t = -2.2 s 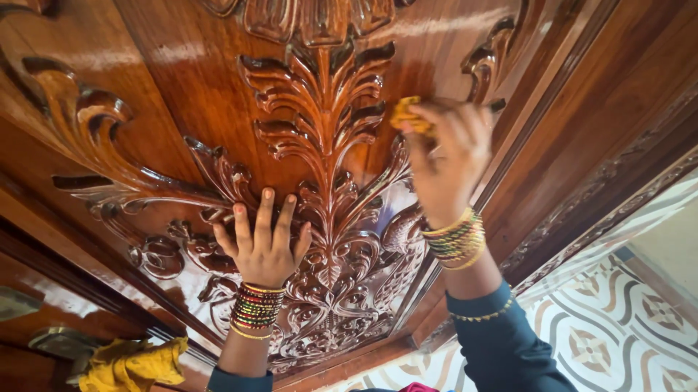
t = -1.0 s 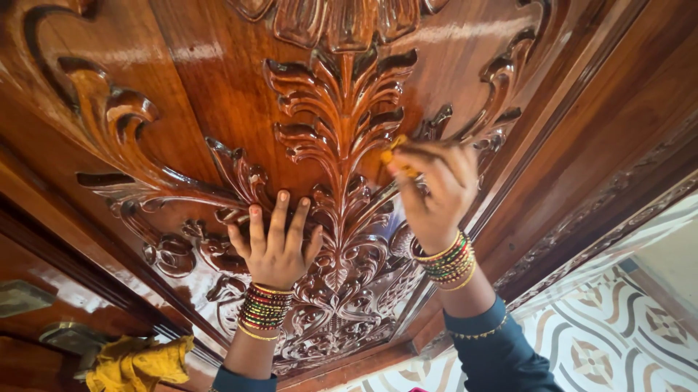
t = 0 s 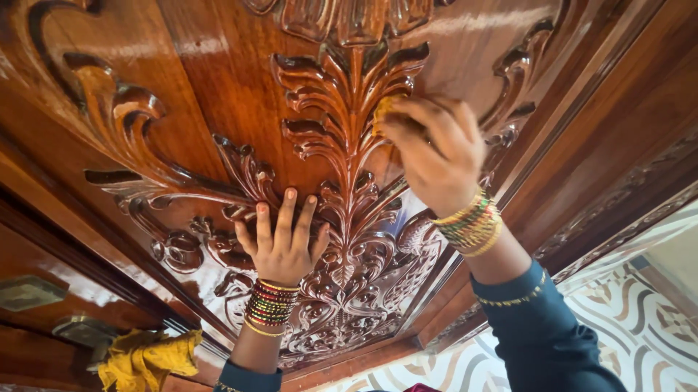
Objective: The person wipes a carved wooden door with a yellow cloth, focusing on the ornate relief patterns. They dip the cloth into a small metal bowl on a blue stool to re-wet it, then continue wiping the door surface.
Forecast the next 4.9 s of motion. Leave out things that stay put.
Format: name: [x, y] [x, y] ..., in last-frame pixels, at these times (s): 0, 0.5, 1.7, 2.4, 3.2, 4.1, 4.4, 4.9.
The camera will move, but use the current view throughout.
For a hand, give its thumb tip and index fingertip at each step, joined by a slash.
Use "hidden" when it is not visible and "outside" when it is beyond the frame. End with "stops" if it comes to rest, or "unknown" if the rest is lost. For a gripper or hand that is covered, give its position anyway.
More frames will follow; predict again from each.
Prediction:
small yellow cloth wad: [385, 115] [398, 113] [426, 77] [420, 89] [408, 164] [384, 206] [435, 137] [443, 124]
right hand: [401, 118]/[399, 119] [417, 119]/[405, 112] [425, 75]/[427, 66] [417, 86]/[423, 82] [415, 166]/[409, 164] [396, 212]/[385, 206] [439, 138]/[435, 139] [447, 128]/[442, 124]

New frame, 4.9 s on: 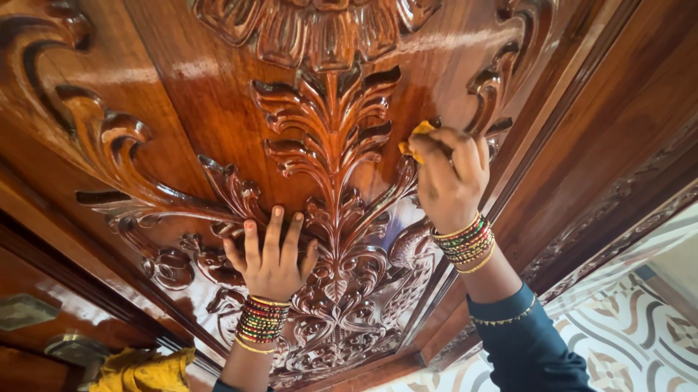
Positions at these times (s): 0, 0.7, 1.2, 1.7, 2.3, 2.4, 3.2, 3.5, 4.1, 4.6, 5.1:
small yellow cloth wad: [418, 140] [461, 127] [433, 173] [453, 150] [373, 236] [403, 214] [361, 279] [380, 297] [413, 200] [393, 221] [404, 218]
left hand: [312, 240]/[296, 216] [312, 241]/[296, 217] [313, 242]/[294, 216] [313, 243]/[295, 218] [315, 245]/[299, 221] [314, 246]/[298, 221] [330, 261]/[308, 237] [381, 306]/[368, 280] [410, 216]/[416, 201] [392, 233]/[396, 223] [404, 235]/[407, 221]
right hand: [423, 144]/[416, 141] [462, 116]/[465, 114] [445, 191]/[430, 173] [457, 149]/[449, 151] [380, 239]/[376, 238] [406, 219]/[404, 224] [373, 281]/[369, 269] [389, 300]/[389, 289] [446, 229]/[459, 207] [439, 238]/[448, 216] [442, 239]/[449, 218]

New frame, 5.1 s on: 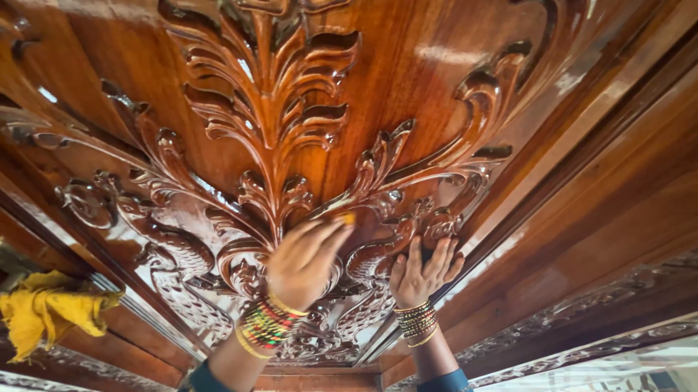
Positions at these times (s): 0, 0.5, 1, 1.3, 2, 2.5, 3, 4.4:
small yellow cloth wad: [345, 220] [314, 233] [335, 224] [289, 226] [290, 241] [340, 220] [296, 246] [313, 227]
left hand: [341, 239]/[347, 224] [311, 246]/[315, 233] [336, 244]/[337, 231] [294, 235]/[292, 230] [299, 250]/[296, 240] [345, 241]/[345, 228] [306, 260]/[305, 250] [329, 247]/[326, 236]

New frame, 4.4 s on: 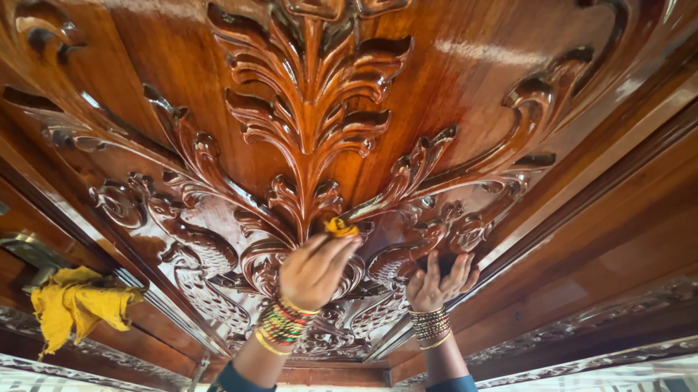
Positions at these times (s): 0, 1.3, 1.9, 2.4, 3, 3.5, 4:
small yellow cloth wad: [340, 228] [298, 258] [310, 237] [311, 258] [343, 246] [323, 242] [338, 240]
left hand: [356, 248]/[354, 237] [305, 270]/[310, 260] [313, 253]/[321, 241] [309, 277]/[319, 267] [262, 258]/[236, 222] [263, 254]/[232, 209] [255, 249]/[229, 205]
right hand: [423, 270]/[435, 247] [420, 271]/[432, 249] [419, 272]/[432, 251] [358, 292]/[365, 279] [341, 249]/[356, 243] [321, 248]/[321, 239] [332, 244]/[344, 235]

